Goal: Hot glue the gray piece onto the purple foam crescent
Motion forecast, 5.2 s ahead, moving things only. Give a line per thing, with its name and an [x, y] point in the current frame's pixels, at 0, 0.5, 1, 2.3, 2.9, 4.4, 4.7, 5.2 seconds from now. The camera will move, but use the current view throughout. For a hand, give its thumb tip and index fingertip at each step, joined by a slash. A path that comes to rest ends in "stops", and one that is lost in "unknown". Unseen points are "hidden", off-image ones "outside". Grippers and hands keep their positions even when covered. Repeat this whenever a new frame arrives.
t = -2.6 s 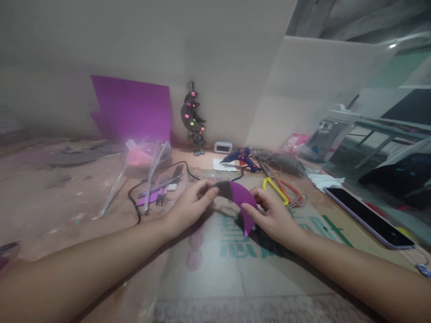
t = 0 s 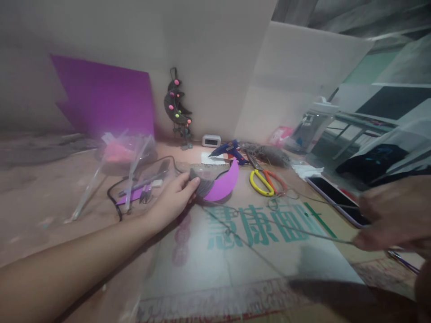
purple foam crescent partly wrapped in gray: [218, 189] [218, 185] [219, 185] [214, 183] stops
blue hot glue gun: [229, 150] [229, 150] hidden [246, 191] [238, 197] stops

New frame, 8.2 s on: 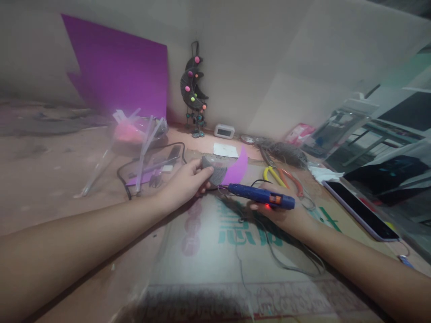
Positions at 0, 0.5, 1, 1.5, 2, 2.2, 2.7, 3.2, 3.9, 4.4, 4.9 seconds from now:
blue hot glue gun: [261, 196] [263, 192] [266, 185] [267, 187] [267, 189] [267, 187] [265, 188] [263, 189] [265, 184] [265, 184] [275, 188]
right hand: [249, 203]/[257, 203] [251, 198]/[259, 200] [255, 192]/[261, 194] [257, 193]/[260, 193] [256, 194]/[261, 195] [256, 194]/[260, 194] [255, 195]/[260, 197] [253, 195]/[262, 199] [256, 190]/[265, 194] [256, 190]/[266, 195] [261, 194]/[260, 189]

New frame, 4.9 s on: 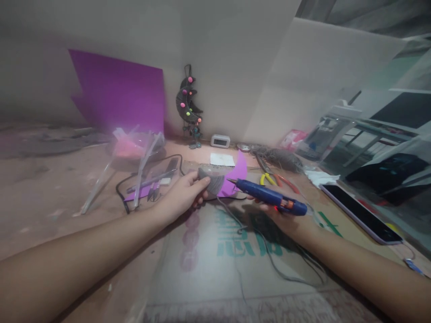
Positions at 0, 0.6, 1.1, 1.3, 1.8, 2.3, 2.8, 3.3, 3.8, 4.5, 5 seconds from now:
blue hot glue gun: [269, 196] [262, 197] [259, 200] [258, 200] [257, 200] [259, 197] [259, 195] [260, 196] [263, 200] [260, 197] [259, 204]
right hand: [256, 203]/[256, 198] [251, 205]/[256, 205] [249, 208]/[255, 208] [249, 209]/[255, 209] [247, 207]/[256, 209] [250, 205]/[260, 208] [251, 203]/[261, 206] [252, 203]/[256, 205] [255, 205]/[253, 198] [252, 204]/[255, 204] [249, 210]/[253, 207]

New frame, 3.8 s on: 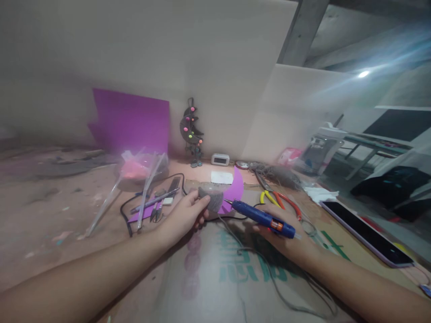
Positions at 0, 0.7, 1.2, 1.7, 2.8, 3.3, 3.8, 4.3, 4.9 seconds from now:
blue hot glue gun: [263, 219] [259, 216] [259, 223] [256, 225] [260, 215] [260, 212] [265, 207] [263, 211] [262, 211]
right hand: [255, 225]/[253, 217] [252, 224]/[256, 224] [250, 230]/[253, 227] [248, 234]/[251, 227] [252, 223]/[255, 218] [253, 221]/[256, 216] [256, 214]/[258, 211] [255, 218]/[259, 217] [254, 219]/[256, 212]

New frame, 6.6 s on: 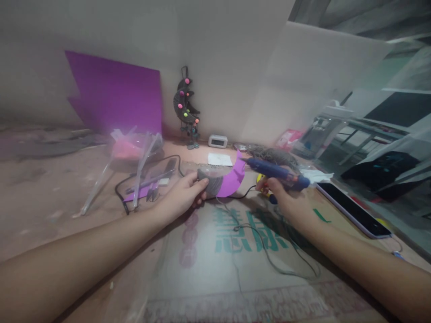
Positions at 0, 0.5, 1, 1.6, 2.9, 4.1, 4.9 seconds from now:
purple foam crescent partly wrapped in gray: [227, 184] [228, 183] [230, 184] [221, 171] [228, 201] [232, 207] [232, 206]
blue hot glue gun: [276, 174] [255, 133] [245, 140] [232, 150] stops
gray twine strand: [259, 236] [259, 236] [259, 236] [259, 236] [244, 188] [233, 180] [229, 193]
left hand: [210, 180]/[204, 187] [211, 180]/[207, 187] [211, 180]/[208, 186] [205, 175]/[202, 182] [213, 186]/[213, 179] [213, 186]/[215, 175] [215, 186]/[216, 171]
right hand: [268, 178]/[263, 182] [251, 141]/[250, 142] unknown

